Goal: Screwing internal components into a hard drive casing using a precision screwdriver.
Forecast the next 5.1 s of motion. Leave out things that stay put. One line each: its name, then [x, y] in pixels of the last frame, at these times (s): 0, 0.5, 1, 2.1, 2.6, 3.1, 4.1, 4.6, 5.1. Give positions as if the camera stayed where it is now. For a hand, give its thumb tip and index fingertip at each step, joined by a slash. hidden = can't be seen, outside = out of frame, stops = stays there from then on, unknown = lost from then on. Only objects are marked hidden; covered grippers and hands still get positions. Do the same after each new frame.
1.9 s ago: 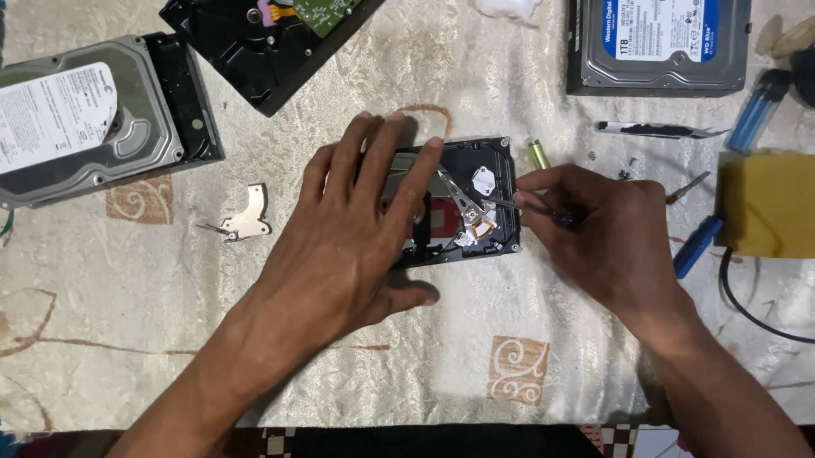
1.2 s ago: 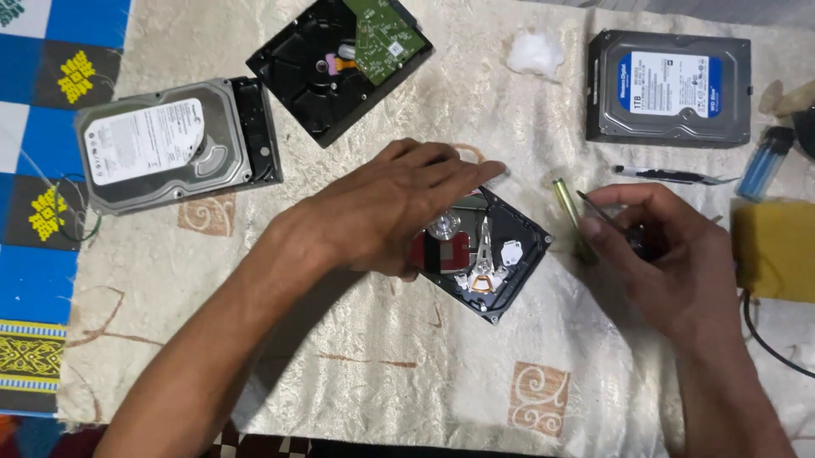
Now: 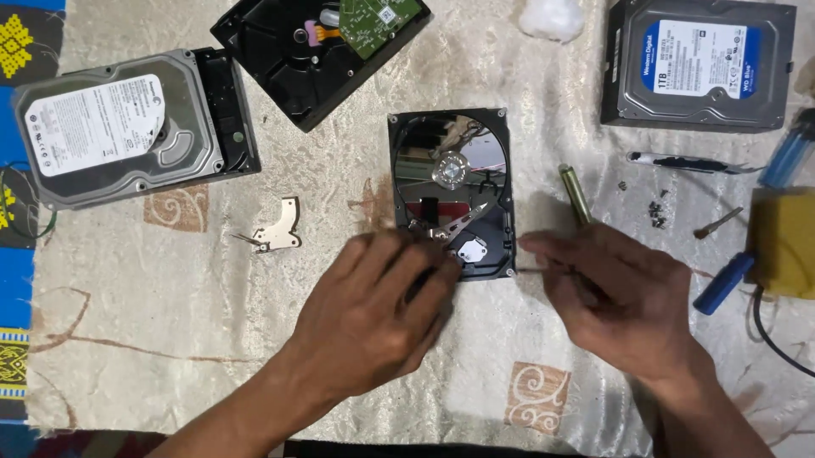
screwdriver with dark blue handle: [569, 276] [513, 300] [512, 307] [495, 296] [485, 286] [504, 294] [502, 287] [506, 293] [524, 276]
left hand: [449, 290]/[452, 257] [455, 312]/[463, 258] [442, 314]/[460, 260] [425, 265]/[428, 263] [419, 262]/[425, 261] [426, 268]/[449, 251] [439, 286]/[455, 243] [436, 285]/[452, 241] [432, 287]/[457, 241]
right hand: [550, 257]/[527, 243] [536, 273]/[488, 257] [534, 279]/[488, 263] [505, 266]/[474, 246] [496, 267]/[466, 246] [514, 264]/[491, 250] [518, 266]/[492, 238] [509, 273]/[493, 242] [517, 262]/[495, 237]

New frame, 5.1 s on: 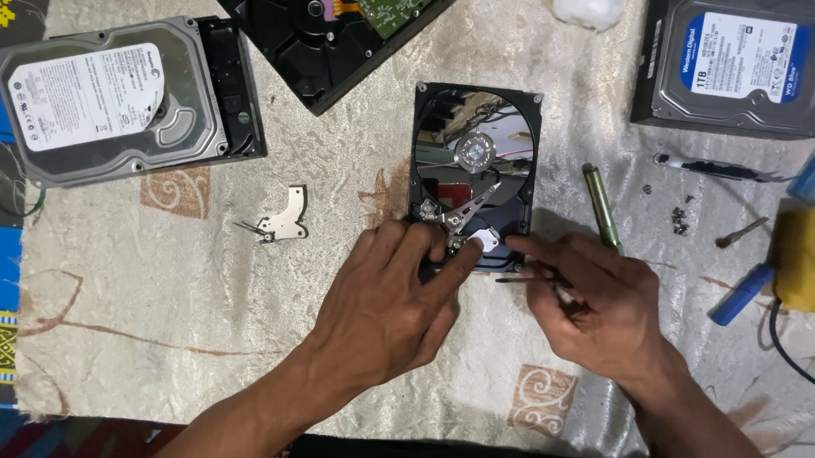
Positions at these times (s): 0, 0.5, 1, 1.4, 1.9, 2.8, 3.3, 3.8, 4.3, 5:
open hard drive with exposed platter: [474, 177] [474, 177] [474, 177] [474, 177] [474, 177] [474, 177] [474, 177] [475, 181] [476, 178] [493, 189]
screwdriver with dark blue handle: [541, 280] [514, 295] [509, 293] [511, 284] [504, 287] [492, 276] [501, 279] [551, 267] [564, 256] [590, 250]
left hand: [444, 287]/[475, 241] [448, 296]/[479, 238] [438, 278]/[452, 237] [445, 288]/[466, 235] [453, 273]/[468, 241] [440, 279]/[449, 241] [440, 277]/[448, 244] [437, 274]/[435, 197] [464, 193]/[449, 99] [515, 154]/[478, 73]
right hand: [534, 265]/[514, 238] [533, 275]/[495, 243] [525, 274]/[495, 241] [525, 268]/[497, 240] [521, 274]/[486, 238] [511, 276]/[480, 240] [510, 277]/[488, 237] [497, 286]/[537, 220] [532, 253]/[573, 200] [579, 242]/[600, 188]

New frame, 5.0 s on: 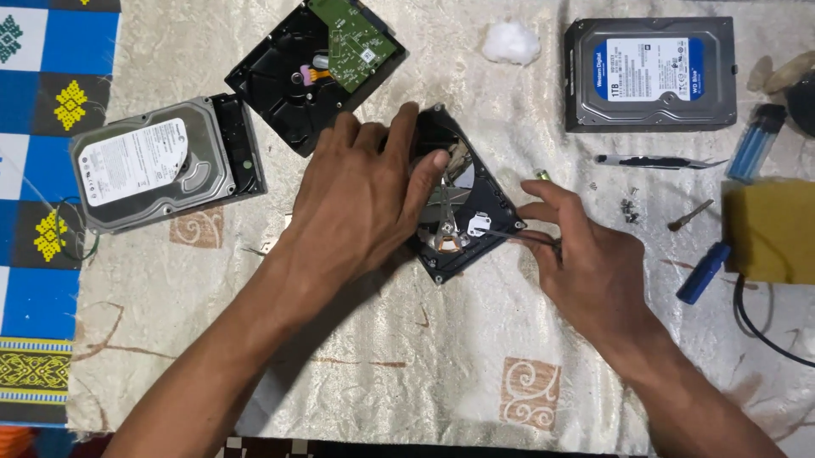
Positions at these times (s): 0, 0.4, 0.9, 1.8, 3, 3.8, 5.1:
open hard drive with exposed platter: [441, 195] [435, 218] [437, 213] [439, 218] stops
screwdriver with dark blue handle: [537, 239] [555, 239] [534, 259] [528, 270] [537, 253] [519, 271] [539, 254]
left hand: [441, 160]/[412, 107] [412, 226]/[381, 167] [479, 289]/[475, 234] [475, 285]/[475, 237] [474, 290]/[475, 234] [476, 290]/[477, 234] [503, 285]/[482, 233]
right hand: [532, 236]/[531, 184] [552, 226]/[535, 187] [552, 237]/[505, 226] [547, 244]/[500, 226] [537, 249]/[499, 225] [538, 251]/[489, 239] [516, 251]/[508, 232]

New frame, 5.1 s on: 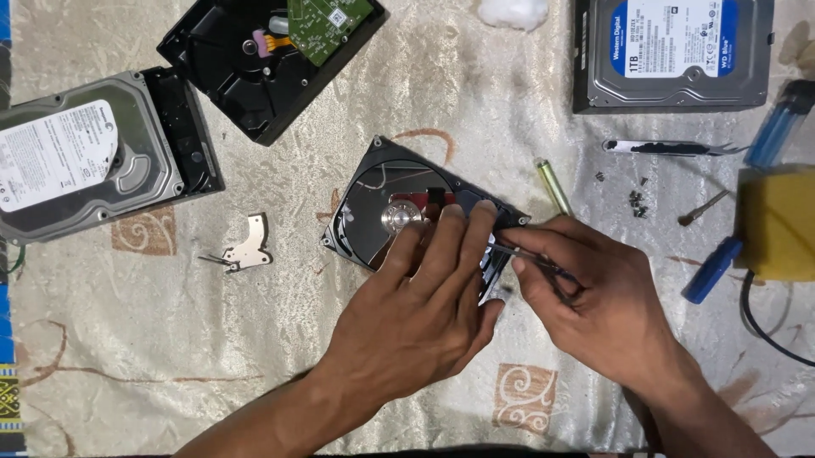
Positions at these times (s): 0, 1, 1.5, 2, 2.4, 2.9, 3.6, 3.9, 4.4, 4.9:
screwdriver with dark blue handle: [544, 262] [547, 263] [547, 271] [531, 274] [528, 268] [520, 266] [514, 248] [513, 248] [518, 248] [511, 249]
left hand: [503, 301]/[479, 239] [488, 297]/[474, 235] [481, 317]/[479, 236] [476, 321]/[480, 241] [476, 292]/[474, 239] [481, 286]/[472, 246] [466, 292]/[471, 243] [461, 287]/[469, 247] [461, 270]/[472, 242] [460, 268]/[466, 244]
right hand: [517, 258]/[508, 235] [515, 266]/[500, 228] [515, 274]/[496, 231] [520, 281]/[492, 227] [525, 276]/[493, 226] [519, 263]/[492, 227] [486, 243]/[507, 254] [484, 243]/[505, 249] [492, 245]/[507, 244] [486, 247]/[504, 242]

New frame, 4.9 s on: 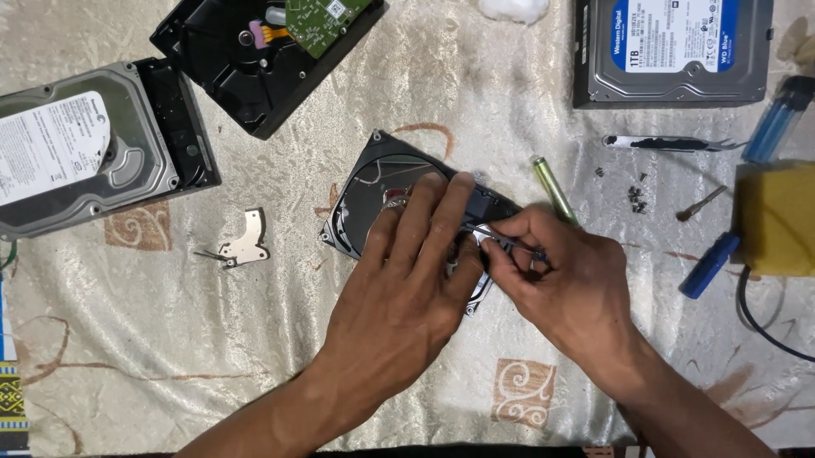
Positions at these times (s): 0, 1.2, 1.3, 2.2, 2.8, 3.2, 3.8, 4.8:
screwdriver with dark blue handle: [512, 244] [807, 202] outside outside [814, 198] [694, 283] [596, 323] [615, 267]
tiny screw: hidden hidden hidden hidden [569, 191] [487, 275] [509, 292] [547, 249]
left hand: [462, 263]/[467, 239] [546, 213]/[572, 214] [556, 160]/[571, 167] [642, 143]/[619, 161] [551, 194]/[560, 193] [489, 285]/[488, 258] [516, 294]/[532, 245] [455, 291]/[468, 239]
right hand: [487, 243]/[506, 238] [770, 200]/outside [797, 197]/outside outside outside outside/[791, 295] [517, 301]/[524, 281] [548, 241]/[565, 246]

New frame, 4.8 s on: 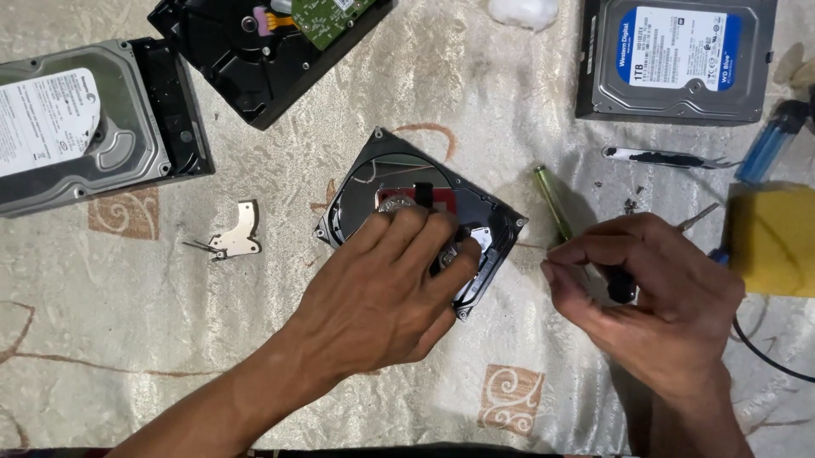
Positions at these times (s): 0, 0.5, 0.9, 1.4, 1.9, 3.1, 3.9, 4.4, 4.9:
screwdriver with dark blue handle: [614, 280] [609, 283] [602, 286] [612, 288] [610, 291] [542, 238] [526, 231] [523, 228] [521, 222]
left hand: [451, 295]/[467, 244] [452, 290]/[470, 242] [464, 312]/[469, 247] [460, 292]/[474, 242] [471, 285]/[478, 258] [454, 278]/[475, 237] [447, 280]/[473, 236] [449, 291]/[464, 250] [448, 293]/[460, 257]
right hand: [547, 250]/[565, 256] [542, 253]/[561, 255] [537, 259]/[557, 257] [544, 261]/[566, 255] [547, 260]/[564, 258] [503, 237]/[506, 225] [494, 235]/[495, 216] [485, 237]/[483, 220] [494, 237]/[491, 212]

